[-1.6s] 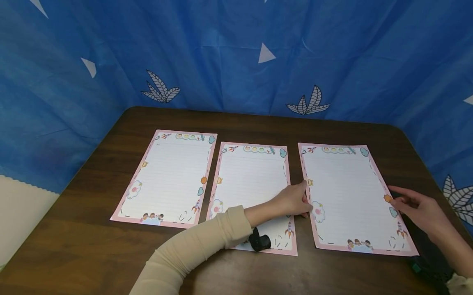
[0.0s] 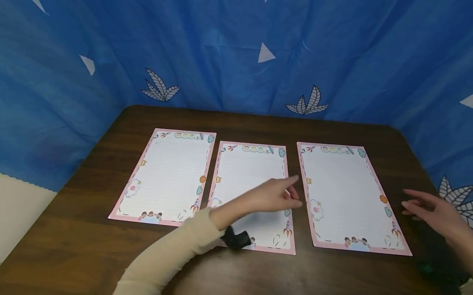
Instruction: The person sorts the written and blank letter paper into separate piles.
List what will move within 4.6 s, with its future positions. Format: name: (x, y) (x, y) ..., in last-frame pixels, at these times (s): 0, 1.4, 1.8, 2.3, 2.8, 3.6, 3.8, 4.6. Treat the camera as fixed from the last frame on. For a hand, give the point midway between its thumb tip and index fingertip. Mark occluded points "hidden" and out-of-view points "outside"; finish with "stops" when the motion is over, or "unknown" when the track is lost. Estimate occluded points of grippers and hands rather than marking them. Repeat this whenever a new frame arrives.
left hand: (299, 194) (206, 186) (205, 185) (206, 185) (210, 187) stops
right hand: (408, 195) (286, 204) (285, 205) unknown

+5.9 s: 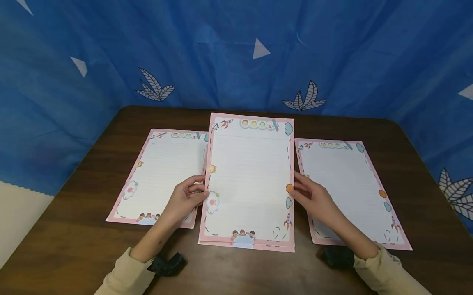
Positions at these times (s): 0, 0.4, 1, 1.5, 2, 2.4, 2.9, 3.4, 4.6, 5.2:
pink-bordered letter paper sheet: (251, 179) (253, 175) (280, 163) (326, 163) (359, 174) (361, 182) (351, 186) (348, 188) stops
left hand: (207, 187) (208, 186) (232, 182) (277, 181) (311, 191) (317, 197) (311, 196) (309, 196) (307, 196) (296, 188)
right hand: (291, 183) (294, 185) (325, 175) (373, 176) unknown

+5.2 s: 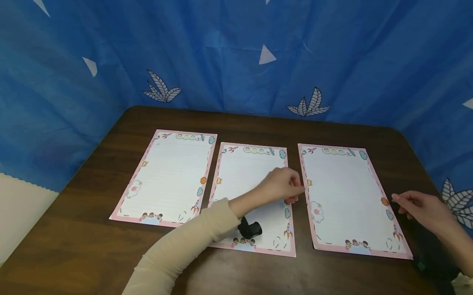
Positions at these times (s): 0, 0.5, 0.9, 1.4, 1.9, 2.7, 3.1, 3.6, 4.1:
left hand: (299, 192) (219, 174) (211, 182) (208, 179) (211, 182) stops
right hand: (395, 200) (329, 188) (291, 196) (286, 196) stops

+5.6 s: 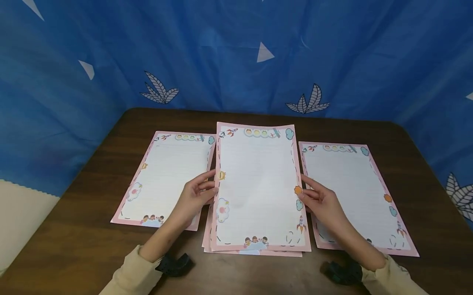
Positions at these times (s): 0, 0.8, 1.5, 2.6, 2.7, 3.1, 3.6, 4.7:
pink-bordered letter paper sheet: (259, 185) (323, 172) (364, 187) (352, 192) (352, 193) (351, 193) stops
left hand: (215, 180) (275, 165) (317, 183) (310, 186) (310, 186) (309, 183) (308, 177) (208, 186)
right hand: (301, 185) (373, 178) (412, 188) (399, 192) (398, 193) (396, 194) (396, 195) (308, 229)

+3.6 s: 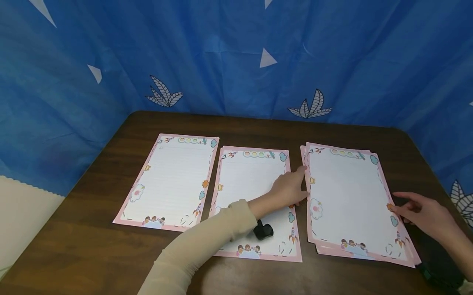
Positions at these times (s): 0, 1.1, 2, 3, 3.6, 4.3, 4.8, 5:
left hand: (308, 182) (209, 189) stops
right hand: (398, 202) (308, 235) unknown

